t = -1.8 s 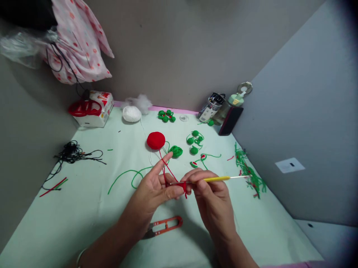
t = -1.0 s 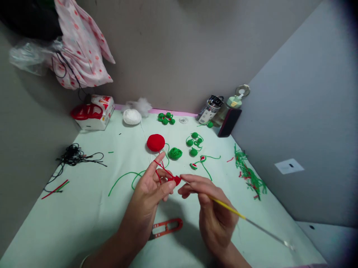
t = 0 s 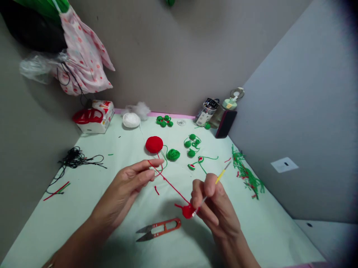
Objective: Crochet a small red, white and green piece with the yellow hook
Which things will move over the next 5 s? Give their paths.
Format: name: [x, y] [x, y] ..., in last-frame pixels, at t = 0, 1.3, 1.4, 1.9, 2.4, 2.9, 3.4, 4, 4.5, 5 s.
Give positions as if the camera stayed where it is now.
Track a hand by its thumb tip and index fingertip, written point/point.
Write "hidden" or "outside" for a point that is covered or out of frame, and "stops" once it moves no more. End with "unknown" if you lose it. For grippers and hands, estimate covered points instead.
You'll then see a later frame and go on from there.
yellow-handled crochet hook: [216, 182] [228, 191] [228, 192] [217, 206] [211, 177] [205, 178] [208, 179] [214, 201] [217, 198] [219, 198]
small red crochet piece: [187, 211] [181, 184] [181, 184] [181, 186] [182, 183] [181, 184] [180, 183] [179, 182] [177, 181] [175, 180]
left hand: [158, 167]/[162, 162] [179, 174]/[180, 162] [182, 177]/[179, 160] [183, 179]/[183, 166] [182, 180]/[175, 160] [182, 180]/[166, 153] [181, 179]/[172, 159] [179, 177]/[176, 165] [178, 175]/[168, 157] [176, 174]/[171, 163]
right hand: [216, 183]/[209, 198] [208, 185]/[198, 184] [205, 185]/[197, 184] [190, 187]/[183, 181] [197, 175]/[191, 175] [190, 177]/[184, 177] [193, 176]/[188, 175] [193, 189]/[185, 181] [195, 188]/[187, 182] [197, 188]/[190, 182]

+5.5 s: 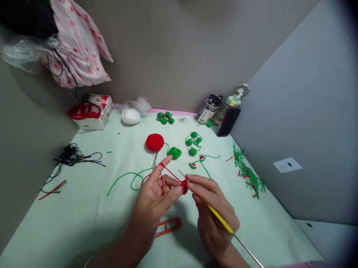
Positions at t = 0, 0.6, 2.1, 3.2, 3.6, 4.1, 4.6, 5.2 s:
yellow-handled crochet hook: [219, 217] [222, 197] [226, 184] [222, 181] [206, 211] [219, 176] [221, 176] [216, 174]
small red crochet piece: [184, 187] [185, 185] [182, 187] [176, 183] [178, 189] stops
left hand: [186, 180]/[171, 155] [185, 182]/[170, 159] [183, 182]/[179, 164] [179, 178]/[179, 167] [183, 180]/[180, 165] [182, 181]/[180, 166] [182, 181]/[181, 168] [183, 182]/[181, 169]
right hand: [196, 195]/[189, 188] [196, 186]/[191, 184] [207, 182]/[197, 182] [207, 179]/[199, 179] [187, 190]/[178, 184] [207, 174]/[198, 175] [210, 174]/[201, 178] [208, 172]/[199, 176]

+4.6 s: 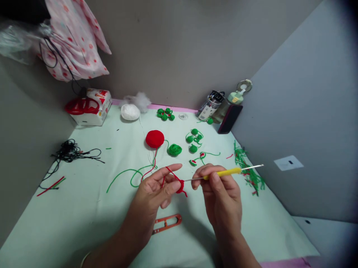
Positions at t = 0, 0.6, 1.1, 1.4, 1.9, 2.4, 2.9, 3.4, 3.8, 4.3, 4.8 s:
yellow-handled crochet hook: [223, 173] [218, 171] [222, 174] [218, 172] [224, 175] [217, 204] [214, 179] [213, 185] [211, 182] [216, 196] [218, 177]
small red crochet piece: [180, 186] [181, 187] [180, 187] [180, 186] [179, 186] [181, 186] [177, 185] [180, 186] [182, 186] [183, 186] [188, 191]
left hand: [183, 178]/[182, 166] [184, 179]/[182, 166] [182, 178]/[182, 166] [181, 178]/[181, 166] [182, 179]/[181, 167] [185, 180]/[177, 162] [180, 179]/[180, 166] [182, 178]/[181, 167] [185, 181]/[181, 164] [183, 183]/[176, 158] [180, 182]/[182, 163]
right hand: [212, 172]/[202, 175] [210, 169]/[201, 173] [211, 173]/[200, 177] [209, 170]/[200, 175] [210, 173]/[200, 177] [187, 187]/[183, 184] [203, 176]/[196, 177] [195, 182]/[189, 179] [193, 178]/[188, 178] [190, 182]/[184, 179] [205, 178]/[195, 180]

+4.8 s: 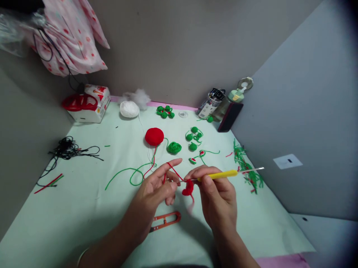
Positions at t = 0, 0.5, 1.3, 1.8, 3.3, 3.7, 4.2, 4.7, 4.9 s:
yellow-handled crochet hook: [219, 175] [220, 184] [231, 196] [200, 224] [216, 178] [223, 179] [227, 198] [225, 203] [220, 216]
small red crochet piece: [188, 188] [187, 187] [179, 181] [180, 182] [185, 182] [182, 182] [179, 183] stops
left hand: [179, 179]/[181, 161] [190, 187]/[189, 166] [181, 177]/[181, 163] [186, 179]/[182, 163] [185, 181]/[180, 161] [181, 177]/[178, 160] [179, 181]/[179, 165] [175, 183]/[180, 170] [177, 182]/[180, 169]
right hand: [205, 176]/[195, 178] [198, 181]/[191, 181] [203, 185]/[194, 182] [182, 192]/[176, 184] [198, 175]/[192, 174] [206, 177]/[197, 178] [197, 189]/[189, 186] [195, 192]/[186, 190] [191, 195]/[181, 191]

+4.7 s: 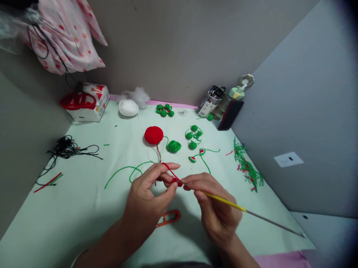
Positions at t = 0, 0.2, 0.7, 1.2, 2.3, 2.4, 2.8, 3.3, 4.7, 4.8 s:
yellow-handled crochet hook: [224, 201] [218, 214] [224, 199] [216, 188] [221, 176] [219, 173] [222, 175] [217, 175] [210, 180] [208, 180]
left hand: [174, 181]/[178, 168] [175, 181]/[179, 167] [180, 176]/[177, 157] [184, 179]/[183, 164] [182, 182]/[188, 164] [182, 182]/[188, 165] [186, 185]/[187, 168] [185, 183]/[181, 162] [181, 176]/[180, 163] [183, 177]/[180, 163]
right hand: [194, 190]/[184, 189] [190, 193]/[179, 189] [196, 187]/[189, 181] [192, 181]/[187, 180] [207, 175]/[199, 177] [207, 174]/[200, 176] [209, 175]/[203, 177] [205, 173]/[199, 175] [193, 177]/[186, 175] [190, 178]/[184, 176]

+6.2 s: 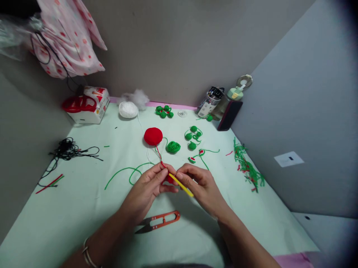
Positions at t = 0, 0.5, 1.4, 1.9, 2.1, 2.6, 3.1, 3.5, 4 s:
yellow-handled crochet hook: [182, 186] [172, 197] [160, 197] [163, 197] [164, 197] [166, 195] [168, 196] [169, 197] [169, 193]
left hand: [172, 166]/[175, 175] [179, 176]/[174, 175] [171, 187]/[168, 184] [171, 178]/[172, 181] [169, 173]/[169, 180] [170, 176]/[166, 175] [172, 179]/[168, 178] [173, 178]/[167, 176] [170, 173]/[168, 175]
right hand: [176, 173]/[175, 183] [185, 165]/[185, 179] [176, 168]/[182, 181] [176, 173]/[173, 180] [170, 184]/[160, 186] [172, 176]/[165, 178] [169, 174]/[170, 176] [168, 174]/[170, 177] [168, 177]/[169, 179]

